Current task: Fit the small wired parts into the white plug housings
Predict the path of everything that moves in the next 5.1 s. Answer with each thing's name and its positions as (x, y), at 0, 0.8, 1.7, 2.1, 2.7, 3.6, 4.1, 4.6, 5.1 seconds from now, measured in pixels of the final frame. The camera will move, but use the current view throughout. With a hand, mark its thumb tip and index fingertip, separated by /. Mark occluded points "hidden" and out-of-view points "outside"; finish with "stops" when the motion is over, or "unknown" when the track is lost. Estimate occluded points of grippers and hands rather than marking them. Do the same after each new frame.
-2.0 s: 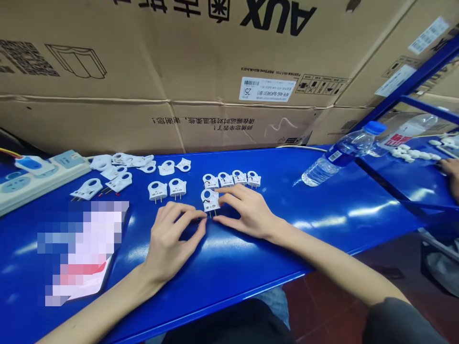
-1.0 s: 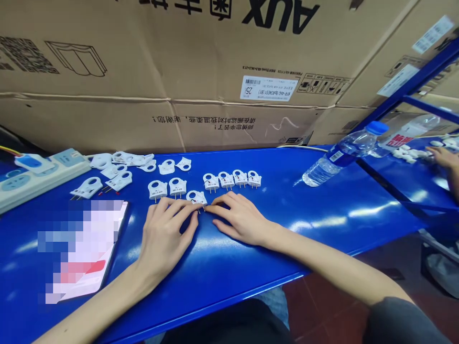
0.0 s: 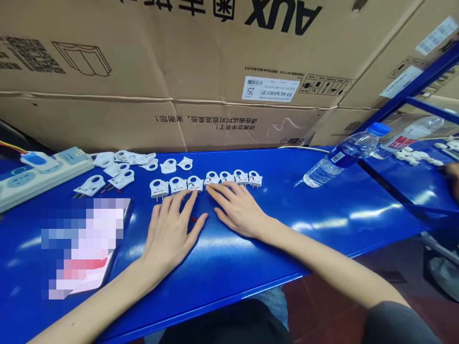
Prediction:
white plug housing: (178, 185) (178, 186) (177, 189) (186, 190) (192, 196) (197, 196) (208, 202) (211, 206) (215, 205)
small red and black wired part: (194, 219) (194, 219) (194, 219) (194, 219) (194, 219) hidden hidden (197, 220) (204, 218)
left hand: (203, 213)/(198, 191) (175, 199)/(175, 184) (176, 198)/(174, 192) (184, 204)/(183, 197) (186, 208)/(187, 202) (191, 210)/(192, 202) (199, 215)/(202, 208) (193, 224)/(197, 214) (199, 219)/(205, 219)
right hand: (214, 209)/(205, 189) (218, 204)/(212, 188) (222, 202)/(215, 189) (217, 207)/(214, 181) (206, 222)/(199, 208) (209, 209)/(203, 196) (213, 213)/(206, 190) (217, 217)/(210, 191) (221, 215)/(212, 192)

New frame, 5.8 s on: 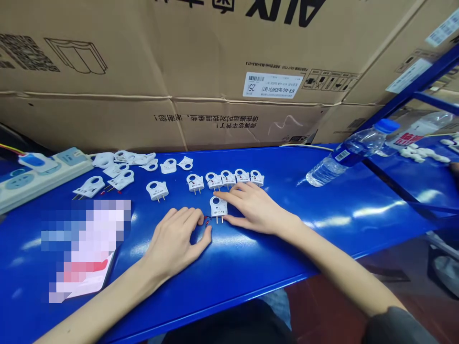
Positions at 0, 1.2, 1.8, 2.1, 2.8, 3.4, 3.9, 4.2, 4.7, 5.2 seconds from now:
white plug housing: (218, 206) (215, 209) (212, 211) (211, 211) (209, 212) (210, 204) (199, 204) (182, 199) (181, 196) (176, 190)
left hand: (208, 224)/(201, 228) (204, 219)/(208, 218) (203, 217)/(206, 216) (203, 215)/(204, 214) (200, 216)/(207, 213) (201, 216)/(204, 210) (195, 214)/(196, 209) (182, 206)/(180, 200) (185, 207)/(184, 204) (188, 207)/(181, 196)
right hand: (224, 216)/(215, 194) (221, 220)/(212, 197) (219, 220)/(209, 199) (218, 219)/(209, 198) (216, 222)/(208, 203) (216, 217)/(214, 202) (214, 220)/(210, 206) (216, 216)/(210, 204) stops

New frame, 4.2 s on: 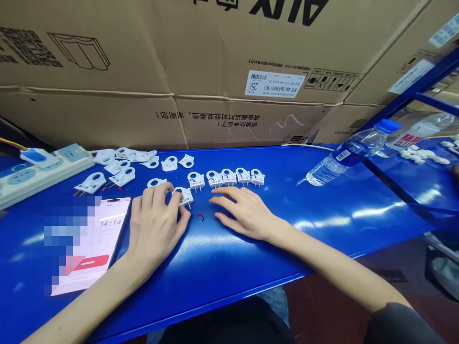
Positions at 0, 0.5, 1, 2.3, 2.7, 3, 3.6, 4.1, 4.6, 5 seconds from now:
white plug housing: (183, 196) (182, 193) (177, 188) (176, 182) stops
white plug housing: (156, 184) (156, 184) (156, 184) (184, 214) (210, 211) (215, 212) (218, 209) (218, 209) (216, 211) (221, 203)
left hand: (183, 203)/(180, 197) (185, 204)/(185, 201) (188, 204)/(182, 193) (186, 217)/(183, 219) (206, 223)/(210, 222) (201, 222)/(204, 222) (200, 215)/(204, 207) (201, 217)/(206, 213) (197, 214)/(204, 212) (203, 216)/(207, 211)
right hand: (216, 213)/(211, 202) (217, 213)/(212, 201) (216, 213)/(210, 201) (217, 211)/(211, 200) (220, 205)/(213, 193) (214, 230)/(215, 199) (219, 222)/(225, 205) (216, 224)/(227, 207) (215, 226)/(224, 207) (221, 217)/(231, 201)

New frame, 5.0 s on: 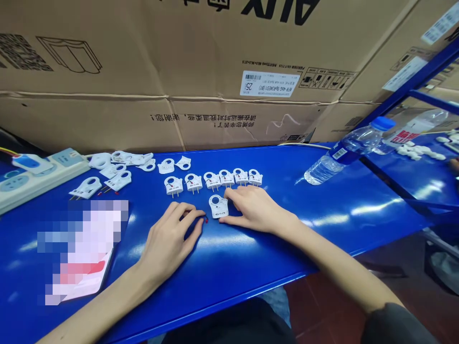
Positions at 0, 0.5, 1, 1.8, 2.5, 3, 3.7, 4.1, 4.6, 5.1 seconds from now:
white plug housing: (218, 205) (213, 218) (212, 221) (212, 221) (212, 221) (212, 224) (198, 212) (151, 183) (149, 192) (145, 197)
small red and black wired part: (205, 220) (202, 219) (208, 221) (208, 221) (208, 221) (208, 226) (195, 212) hidden hidden hidden
left hand: (201, 218)/(205, 213) (200, 220)/(205, 219) (202, 223)/(209, 219) (203, 223)/(210, 221) (203, 225)/(211, 222) (203, 226)/(211, 225) (220, 270)/(225, 272) (200, 251)/(203, 241) (186, 247)/(186, 239) (187, 249)/(183, 227)
right hand: (219, 219)/(229, 202) (212, 237)/(222, 213) (210, 239)/(220, 216) (210, 240)/(220, 216) (210, 239)/(220, 216) (208, 242)/(222, 221) (197, 229)/(211, 210) (147, 195)/(164, 176) (145, 199)/(158, 181) (219, 234)/(224, 201)

